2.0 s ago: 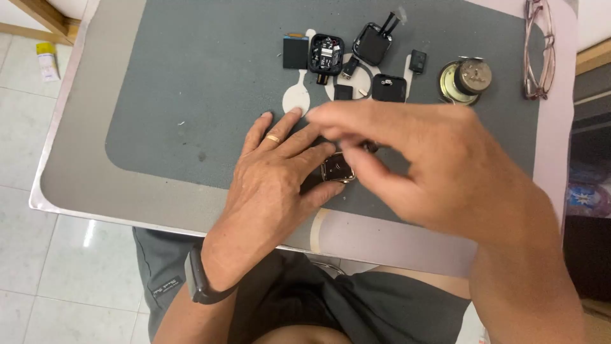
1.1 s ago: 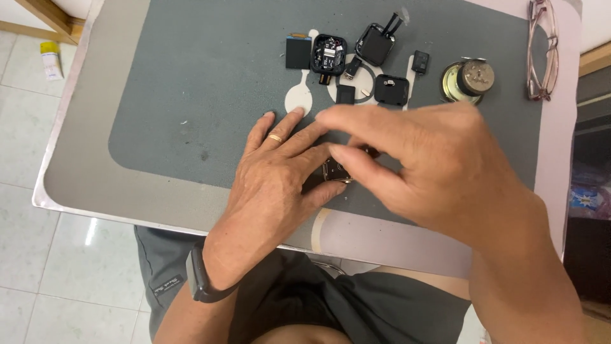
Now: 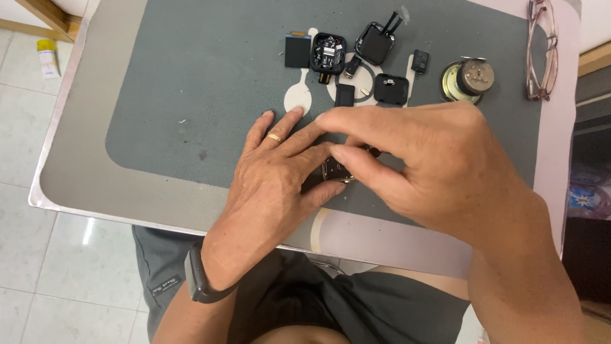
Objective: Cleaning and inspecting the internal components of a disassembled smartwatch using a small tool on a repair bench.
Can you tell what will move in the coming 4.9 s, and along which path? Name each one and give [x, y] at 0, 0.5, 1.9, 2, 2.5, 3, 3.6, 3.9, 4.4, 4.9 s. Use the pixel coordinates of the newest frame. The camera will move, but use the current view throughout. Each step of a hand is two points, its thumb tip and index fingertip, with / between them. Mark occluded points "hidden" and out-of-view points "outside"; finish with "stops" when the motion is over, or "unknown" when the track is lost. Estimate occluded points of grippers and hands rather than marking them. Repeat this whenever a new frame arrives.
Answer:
right hand: [353, 128]/[321, 133] [357, 164]/[325, 106] [351, 136]/[332, 125] [359, 144]/[319, 121] [355, 143]/[322, 138] [359, 143]/[324, 126] [356, 134]/[333, 125] [352, 139]/[331, 131] [357, 149]/[317, 131] [348, 148]/[319, 135]

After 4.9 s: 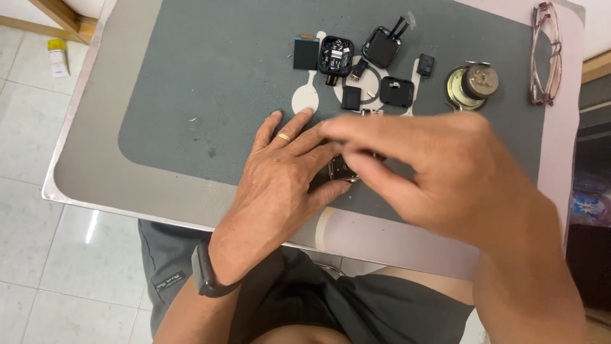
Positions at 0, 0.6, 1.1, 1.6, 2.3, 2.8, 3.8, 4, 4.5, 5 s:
right hand: [355, 146]/[328, 134] [370, 156]/[312, 144] [365, 127]/[333, 126] [365, 152]/[323, 140] [359, 155]/[316, 127] [361, 128]/[338, 126] [359, 143]/[326, 140] [366, 148]/[326, 125] [357, 145]/[330, 136] [370, 132]/[329, 127]

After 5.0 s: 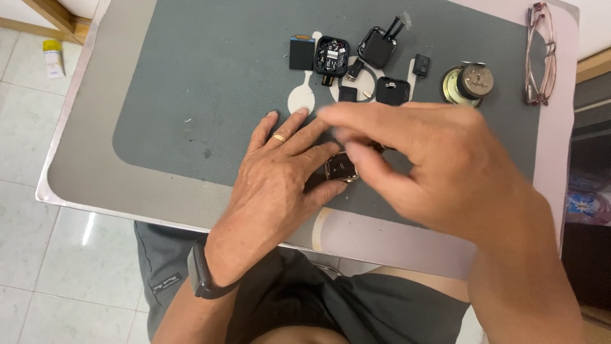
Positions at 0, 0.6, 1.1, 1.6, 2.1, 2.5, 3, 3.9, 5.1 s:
left hand: [341, 186]/[336, 154] [341, 185]/[345, 151] [340, 185]/[354, 140] [341, 185]/[338, 145] [342, 186]/[338, 149] [343, 185]/[340, 148] [341, 183]/[346, 139] [342, 185]/[342, 147] [342, 186]/[338, 148]
right hand: [365, 132]/[325, 127] [342, 144]/[315, 142] [362, 161]/[315, 131] [357, 138]/[337, 129] [378, 142]/[337, 133] [373, 144]/[323, 131] [350, 151]/[317, 141] [361, 148]/[322, 134] [363, 158]/[319, 133]

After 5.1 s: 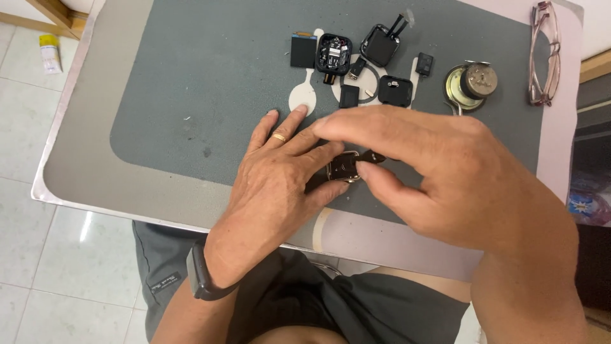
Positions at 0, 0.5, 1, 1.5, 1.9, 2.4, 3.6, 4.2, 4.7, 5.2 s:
left hand: [343, 186]/[339, 148] [344, 187]/[341, 143] [344, 185]/[340, 146] [342, 183]/[348, 139] [345, 186]/[340, 145] [343, 184]/[344, 143] [349, 183]/[342, 150] [342, 185]/[339, 148] [343, 184]/[338, 149] [344, 185]/[334, 151]
right hand: [366, 159]/[321, 133] [358, 142]/[336, 125] [372, 155]/[329, 122] [356, 154]/[331, 128] [358, 141]/[332, 131] [364, 138]/[334, 127] [351, 136]/[318, 137] [356, 137]/[319, 118] [366, 149]/[320, 124] [361, 145]/[318, 120]

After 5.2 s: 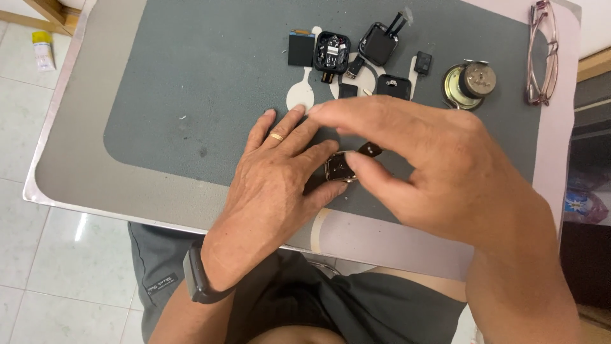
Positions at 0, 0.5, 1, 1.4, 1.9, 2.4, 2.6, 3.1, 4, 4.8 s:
left hand: [341, 185]/[332, 150] [341, 186]/[335, 144] [342, 185]/[334, 145] [340, 187]/[334, 146] [341, 186]/[334, 149] [340, 184]/[343, 142] [341, 185]/[334, 149] [339, 186]/[333, 148] [336, 185]/[339, 145] [339, 184]/[329, 152]
right hand: [359, 145]/[316, 119] [360, 129]/[331, 117] [365, 130]/[333, 114] [367, 125]/[334, 111] [361, 144]/[319, 125] [360, 154]/[314, 130] [349, 130]/[328, 123] [368, 148]/[315, 132] [365, 148]/[313, 137] [375, 139]/[324, 124]

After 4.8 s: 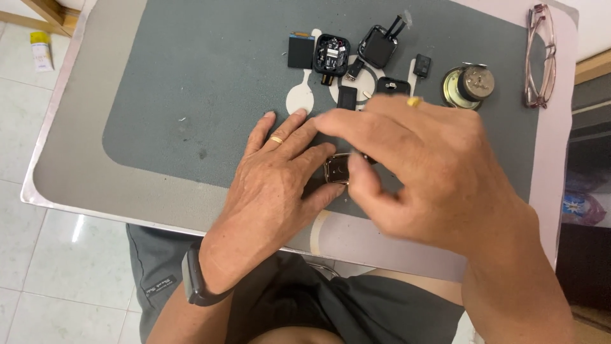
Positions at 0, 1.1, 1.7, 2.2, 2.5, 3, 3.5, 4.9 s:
left hand: [339, 185]/[329, 154] [338, 187]/[328, 158] [334, 179]/[343, 147] [337, 186]/[335, 148] [338, 185]/[334, 150] [336, 187]/[344, 144] [339, 185]/[331, 155] [339, 187]/[332, 150]
right hand: [375, 141]/[325, 127] [349, 143]/[318, 112] [328, 164]/[314, 138] [353, 137]/[315, 136] [355, 134]/[319, 133] [354, 143]/[314, 137] [349, 144]/[320, 132] [360, 131]/[342, 120]

